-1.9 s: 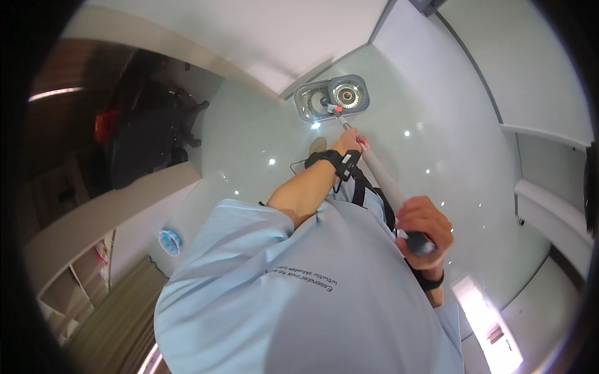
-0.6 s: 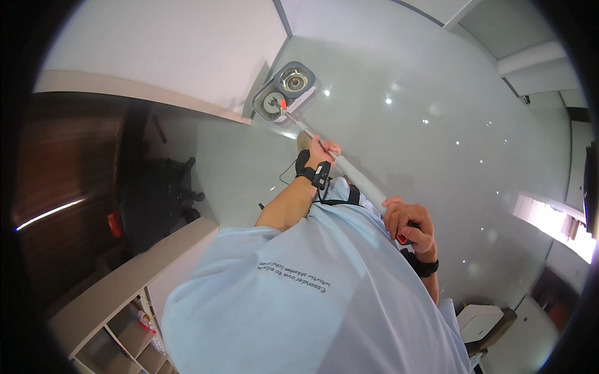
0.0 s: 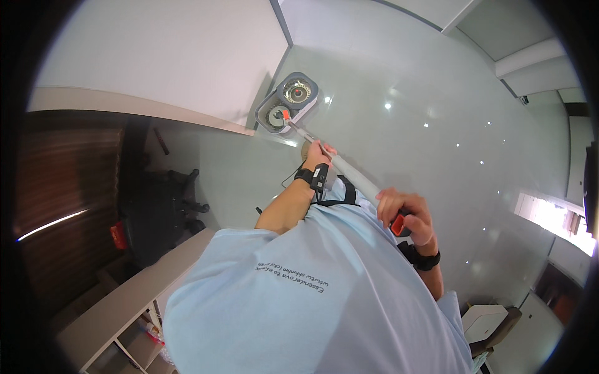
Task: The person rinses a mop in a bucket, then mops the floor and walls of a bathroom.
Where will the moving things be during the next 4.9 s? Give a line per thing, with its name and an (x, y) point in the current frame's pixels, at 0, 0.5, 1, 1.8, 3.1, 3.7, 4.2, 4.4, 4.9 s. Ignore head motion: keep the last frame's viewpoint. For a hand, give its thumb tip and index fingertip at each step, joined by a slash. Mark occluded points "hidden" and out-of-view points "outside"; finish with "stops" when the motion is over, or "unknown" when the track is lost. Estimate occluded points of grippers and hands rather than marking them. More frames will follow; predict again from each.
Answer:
spin mop with grey handle: (327, 152) (242, 78) (219, 42) (301, 88) (286, 103) (206, 73) (276, 81) (270, 87) (238, 87)
left hand: (317, 136)/(322, 143) (239, 69)/(238, 71) (220, 40)/(222, 39) (312, 93)/(311, 96) (286, 93)/(290, 93) (215, 77)/(217, 75) (292, 95)/(292, 95) (289, 94)/(291, 94) (272, 91)/(269, 98)
right hand: (408, 217)/(393, 221) (333, 157)/(327, 132) (313, 138)/(315, 118) (356, 51)/(382, 34) (376, 70)/(370, 44) (320, 103)/(326, 59) (274, 28)/outside (259, 15)/outside (210, 45)/(182, 48)

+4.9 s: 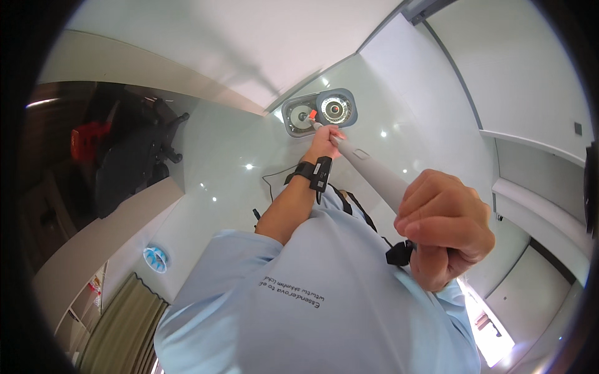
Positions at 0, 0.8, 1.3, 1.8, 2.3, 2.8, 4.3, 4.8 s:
spin mop with grey handle: (334, 140) (343, 107) (329, 112) (345, 105) (328, 116) (334, 108) (397, 201) (400, 208)
left hand: (336, 124)/(329, 130) (343, 109)/(334, 112) (325, 113)/(321, 115) (342, 114)/(337, 115) (324, 116)/(320, 118) (330, 118)/(327, 123) (363, 151)/(366, 157) (378, 149)/(378, 155)
right hand: (423, 223)/(416, 227) (496, 95)/(469, 110) (388, 107)/(376, 122) (537, 155)/(507, 159) (395, 120)/(386, 135) (505, 140)/(463, 156) outside/(491, 373) outside

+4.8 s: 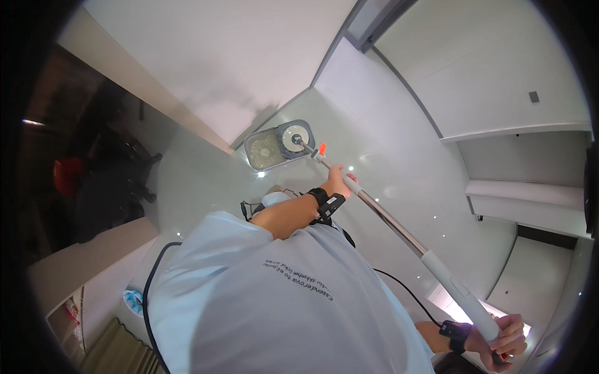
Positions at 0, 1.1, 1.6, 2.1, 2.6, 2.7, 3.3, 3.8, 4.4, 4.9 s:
spin mop with grey handle: (371, 202) (352, 139) (336, 134) (337, 128) (327, 129) (326, 124) (339, 126) (321, 121) (336, 132) (361, 151)
left hand: (342, 164)/(343, 170) (348, 132)/(352, 135) (337, 123)/(340, 127) (337, 120)/(344, 122) (335, 121)/(351, 122) (333, 123)/(348, 124) (328, 121)/(346, 126) (336, 132)/(344, 138) outside outside
right hand: (507, 365)/(503, 355) (559, 128)/(552, 127) (525, 70)/(515, 66) (423, 71)/(424, 76) (515, 22)/(515, 26) (488, 16)/(486, 18) unknown

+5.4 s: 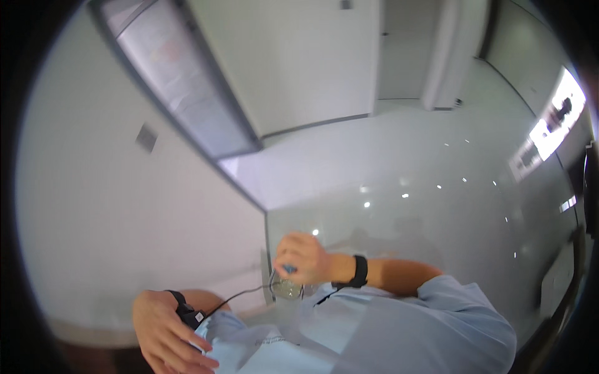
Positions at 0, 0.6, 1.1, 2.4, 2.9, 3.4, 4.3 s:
spin mop with grey handle: (288, 269) (301, 267) (312, 256) (299, 131) (266, 101) (222, 126) (177, 160)
left hand: outside (309, 257)/(311, 263) (303, 250)/(307, 256) (297, 185)/(301, 182) (270, 139)/(271, 138) (225, 142)/(228, 139) (199, 162)/(204, 159)
right hand: (283, 261)/(284, 261) (295, 271)/(298, 269) (320, 238)/(323, 230) (334, 24)/(336, 24) (303, 35)/(301, 30) (232, 103)/(232, 97) (196, 149)/(195, 149)

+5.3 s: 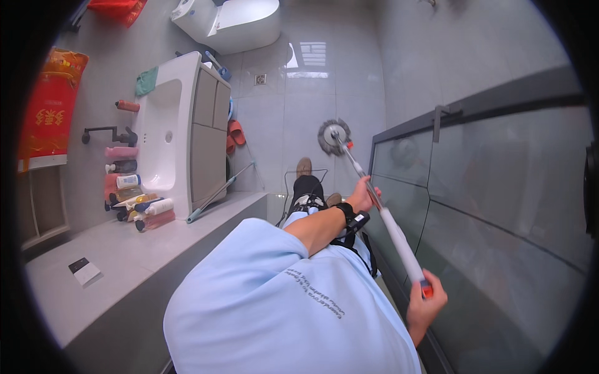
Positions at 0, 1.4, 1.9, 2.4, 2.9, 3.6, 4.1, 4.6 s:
spin mop with grey handle: (366, 181) (370, 203) (368, 126) (330, 26) (340, 80) outside (349, 16) outside
left hand: (368, 174)/(374, 181) (372, 198)/(370, 201) (371, 142)/(377, 149) (296, 87)/(304, 90) (345, 100)/(348, 118) (339, 23)/(344, 30) (349, 27)/(357, 42) outside
right hand: (417, 281)/(425, 269) (399, 315)/(410, 307) (407, 211)/(415, 202) (345, 61)/(350, 59) (375, 152)/(376, 132) (351, 24)/(352, 19) (417, 5)/(420, 7) outside

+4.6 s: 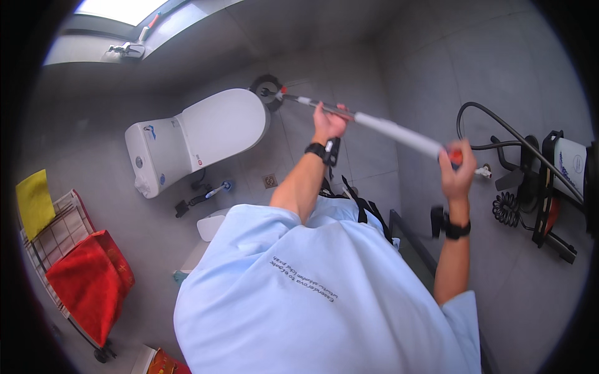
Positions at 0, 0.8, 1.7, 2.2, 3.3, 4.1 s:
spin mop with grey handle: (329, 108) (267, 91) (404, 150) (405, 185) (378, 195) (397, 295)
left hand: (320, 100)/(336, 102) (276, 83)/(286, 88) (401, 161)/(401, 164) (390, 180)/(382, 180) (376, 185)/(370, 185) (389, 282)/(389, 284)
right hand: (444, 149)/(451, 150) (334, 104)/(339, 100) (412, 242)/(418, 236) (388, 239)/(396, 231) (384, 260)/(388, 260) (389, 364)/(389, 365)

